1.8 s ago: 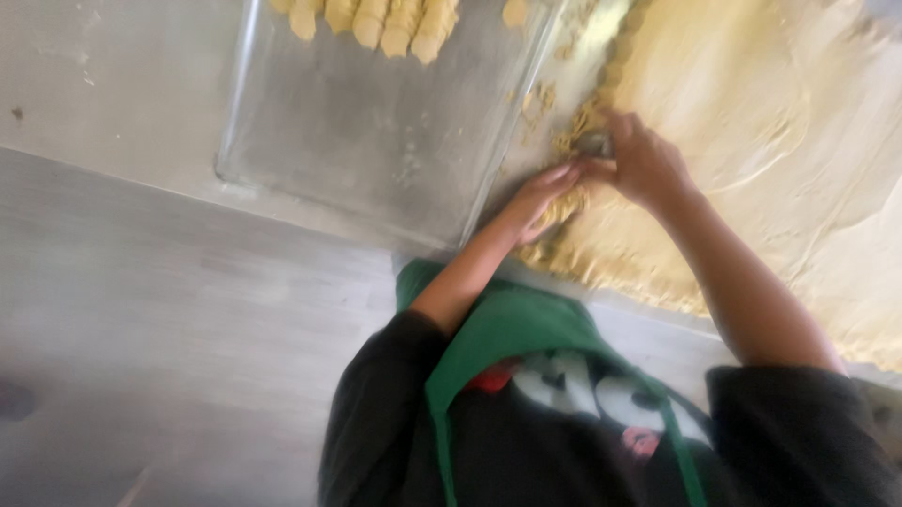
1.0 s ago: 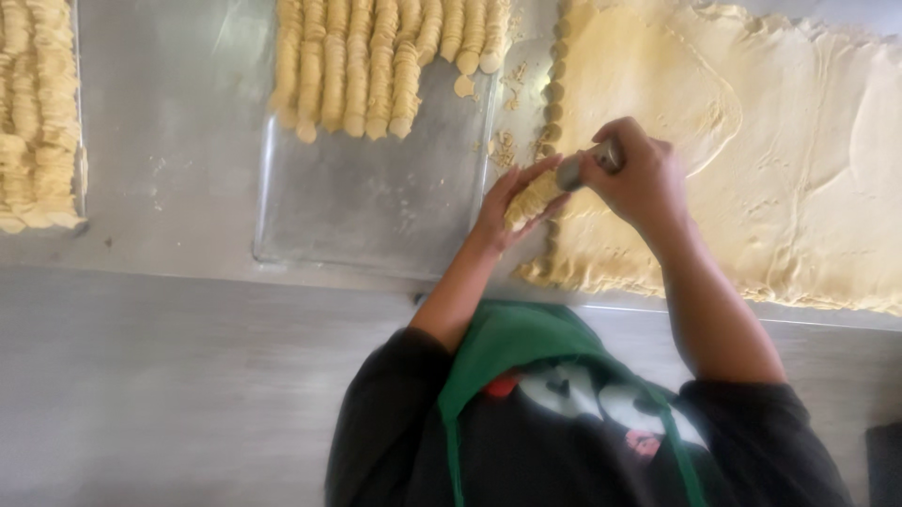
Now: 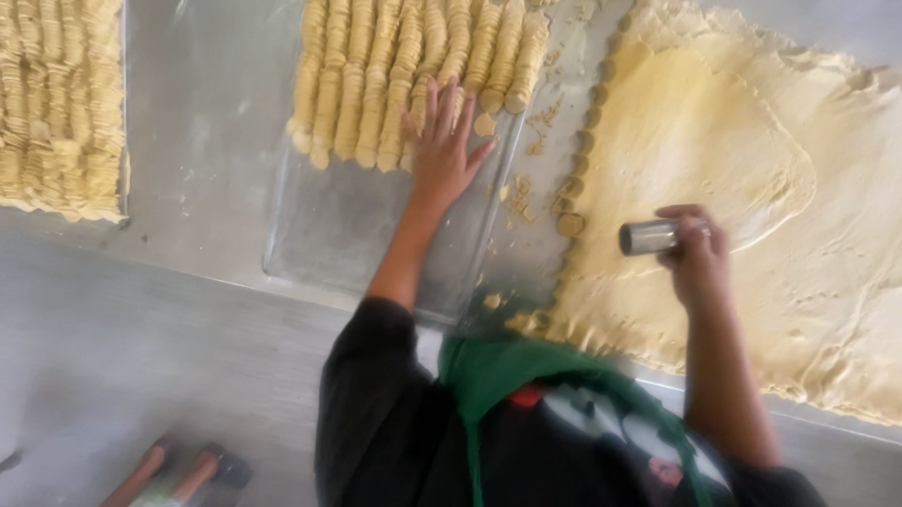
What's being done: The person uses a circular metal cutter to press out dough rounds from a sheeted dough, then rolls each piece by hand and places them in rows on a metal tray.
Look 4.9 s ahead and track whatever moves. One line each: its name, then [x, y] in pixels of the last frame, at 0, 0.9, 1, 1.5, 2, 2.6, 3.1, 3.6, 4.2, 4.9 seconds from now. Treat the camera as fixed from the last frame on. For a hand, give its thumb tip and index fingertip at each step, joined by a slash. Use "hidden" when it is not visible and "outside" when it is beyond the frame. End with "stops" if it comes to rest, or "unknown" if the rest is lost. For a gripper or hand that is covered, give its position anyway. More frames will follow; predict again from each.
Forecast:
cylindrical metal cutter: [653, 237] [623, 195] [616, 199] [597, 198] [588, 195] [598, 191] [599, 183] [582, 184] [619, 187] [602, 163]
stack of dough rounds: [440, 120] [445, 137] stops
stack of dough rounds: hidden hidden hidden [560, 230] [564, 218] [569, 203] [550, 226] [576, 245] [579, 211] [569, 228]
left hand: [492, 142]/[469, 95] [560, 222]/[569, 205] [558, 221]/[569, 205] [561, 235]/[561, 218] [573, 232]/[568, 206] [563, 181]/[582, 177] [536, 200]/[565, 202] [575, 227]/[570, 197] [570, 187]/[600, 174] [563, 202]/[586, 195]
right hand: [681, 216]/[660, 207] [623, 196]/[638, 184] [617, 200]/[632, 187] [595, 202]/[610, 191] [582, 208]/[598, 185] [589, 188]/[616, 172] [592, 187]/[611, 171] [578, 199]/[587, 176] [613, 182]/[645, 167] [592, 156]/[610, 152]

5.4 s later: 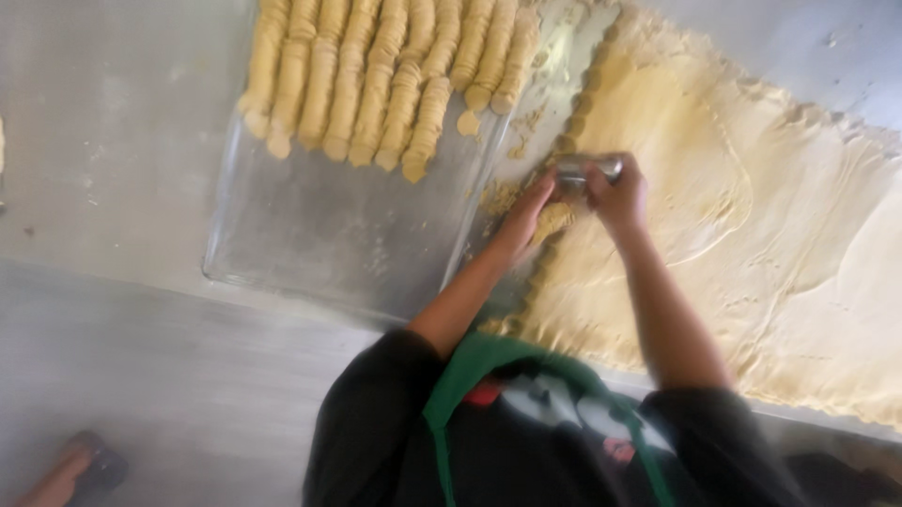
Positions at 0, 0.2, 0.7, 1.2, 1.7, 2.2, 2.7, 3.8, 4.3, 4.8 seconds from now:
cylindrical metal cutter: [586, 172] [611, 177] [668, 168] [594, 221] [645, 175] [600, 153] [583, 147] [625, 137] [597, 142] [609, 154]
stack of dough rounds: [554, 218] [557, 215] [568, 203] [497, 154] [458, 144] stops
stack of dough rounds: hidden hidden hidden hidden hidden hidden hidden [554, 180] [557, 203] [572, 197]
left hand: [551, 181]/[567, 171] [586, 205]/[597, 186] [547, 185]/[586, 171] [480, 171]/[480, 145] [536, 169]/[543, 152] [558, 192]/[566, 179] [566, 179]/[577, 181] [555, 157]/[564, 149] [549, 159]/[581, 162] [586, 176]/[594, 142]
right hand: [588, 165]/[594, 166] [640, 150]/[625, 159] [679, 153]/[681, 133] [610, 206]/[598, 175] [683, 159]/[660, 167] [591, 152]/[611, 141] [572, 150]/[594, 133] [620, 135]/[645, 120] [583, 127]/[606, 120] [634, 138]/[620, 139]

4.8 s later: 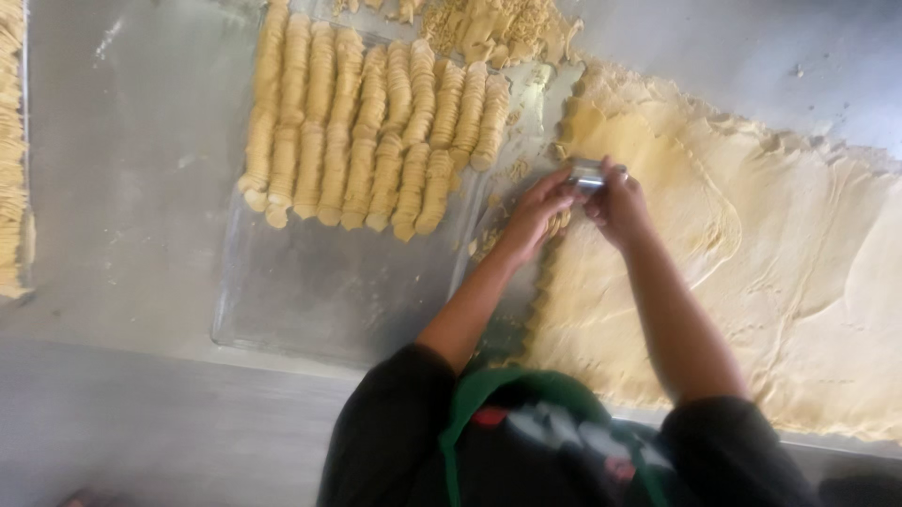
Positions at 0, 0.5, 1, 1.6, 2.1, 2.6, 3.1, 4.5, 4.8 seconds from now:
cylindrical metal cutter: [589, 177] [627, 149] [591, 136] [577, 143] [589, 158] [556, 223] [608, 127] [582, 121] [606, 95]
stack of dough rounds: [558, 221] [545, 193] [534, 198] [553, 199] [536, 204] [503, 213] [463, 174] [435, 211] [435, 211]
left hand: [568, 200]/[572, 168] [542, 177]/[559, 159] [527, 176]/[556, 167] [545, 159]/[564, 153] [543, 180]/[567, 151] [483, 188]/[511, 173] [520, 212]/[515, 172] [542, 102]/[569, 113] [532, 114]/[542, 112]
right hand: [611, 161]/[597, 163] [621, 138]/[646, 125] [585, 130]/[604, 125] [580, 140]/[584, 141] [596, 143]/[614, 133] [567, 201]/[553, 187] [608, 130]/[628, 119] [570, 116]/[587, 111] [599, 90]/[627, 79]

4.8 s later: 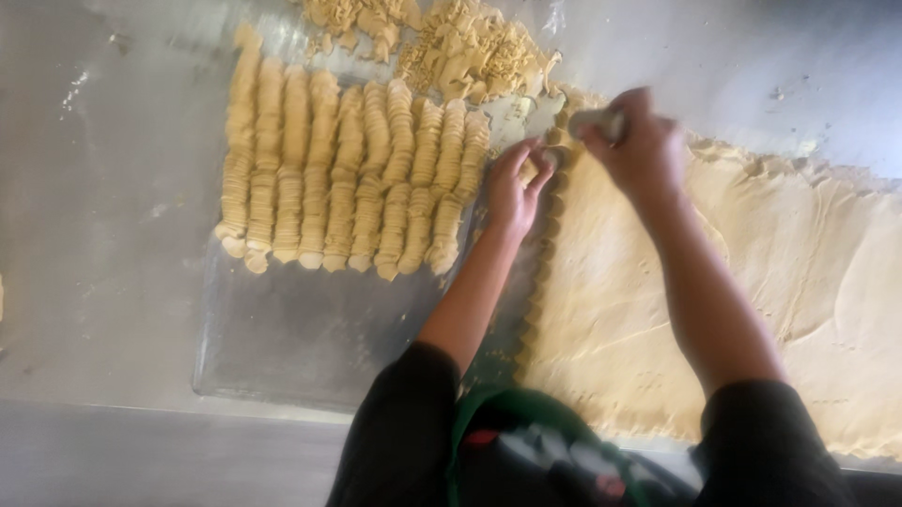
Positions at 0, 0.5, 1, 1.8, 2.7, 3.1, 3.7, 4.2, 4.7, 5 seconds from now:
cylindrical metal cutter: [596, 125] [573, 138] [576, 139] [592, 122] [581, 112] [646, 110] [591, 213] [547, 311] [551, 306] [549, 303]
stack of dough rounds: [530, 169] [542, 197] [539, 189] [535, 173] [548, 180] [534, 176] [486, 278] [455, 296] [495, 323] [541, 354]
left hand: [527, 149]/[537, 145] [536, 159]/[554, 162] [555, 157]/[560, 136] [537, 159]/[542, 138] [543, 131]/[556, 128] [554, 151]/[568, 139] [477, 257]/[491, 249] [443, 281]/[464, 267] [491, 297]/[507, 290] [538, 313]/[553, 320]
right hand: [589, 121]/[614, 110] [559, 122]/[575, 125] [603, 125]/[584, 141] [583, 111]/[607, 103] [583, 111]/[591, 121] [657, 98]/[667, 97] [635, 190]/[598, 201] [541, 315]/[552, 298] [544, 309]/[558, 298] [544, 313]/[557, 292]

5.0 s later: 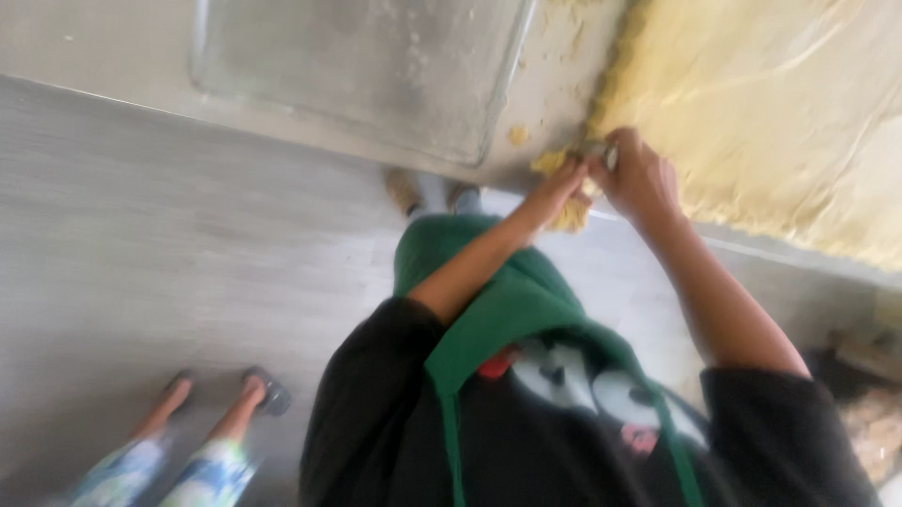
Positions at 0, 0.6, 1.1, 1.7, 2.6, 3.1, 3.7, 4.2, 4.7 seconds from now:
cylindrical metal cutter: [600, 154] [667, 128] [615, 132] [595, 128] [616, 79] [564, 141] [732, 122] [611, 132] [599, 140]
stack of dough rounds: [569, 211] [580, 210] [538, 150] [547, 163] [595, 263] [490, 135] outside outside outside
left hand: [581, 163]/[595, 170] [583, 165]/[597, 143] [508, 127]/[543, 103] [537, 162]/[560, 143] [479, 88]/[564, 78] [440, 78]/[511, 61] [432, 26]/outside [558, 108]/[562, 98] [574, 157]/[573, 133]
right hand: [590, 166]/[616, 140] [673, 111]/[676, 110] [606, 132]/[631, 115] [581, 141]/[608, 118] [611, 74]/[640, 35] [581, 114]/[571, 85] [776, 111]/[754, 115] [601, 140]/[621, 123] [606, 144]/[608, 106]

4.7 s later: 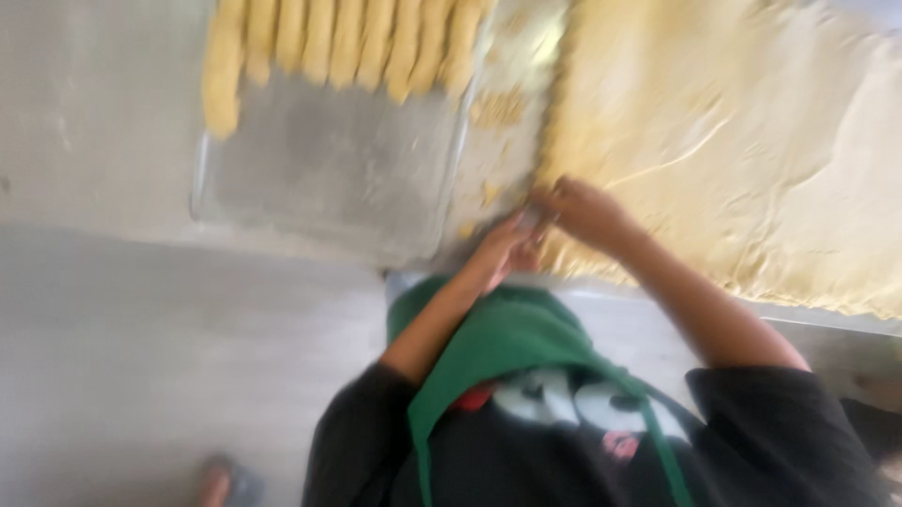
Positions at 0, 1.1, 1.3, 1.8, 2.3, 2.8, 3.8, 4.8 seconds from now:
cylindrical metal cutter: [537, 215] [559, 171] [545, 171] [514, 190] [524, 156] [562, 149] [537, 150] [551, 113]
stack of dough rounds: hidden [477, 197] [483, 200] [490, 226] [495, 206] [501, 180] [492, 213] [477, 158]
left hand: [524, 232]/[522, 213] [477, 176]/[478, 165] [480, 187]/[480, 172] [490, 200]/[494, 200] [505, 188]/[512, 152] [492, 164]/[498, 152] [487, 178]/[504, 173] [486, 134]/[502, 102]
right hand: [544, 218]/[536, 189] [550, 174]/[567, 157] [539, 179]/[553, 162] [510, 186]/[527, 167] [548, 138]/[531, 141] [551, 159]/[580, 134] [527, 143]/[543, 138] [549, 116]/[568, 102]

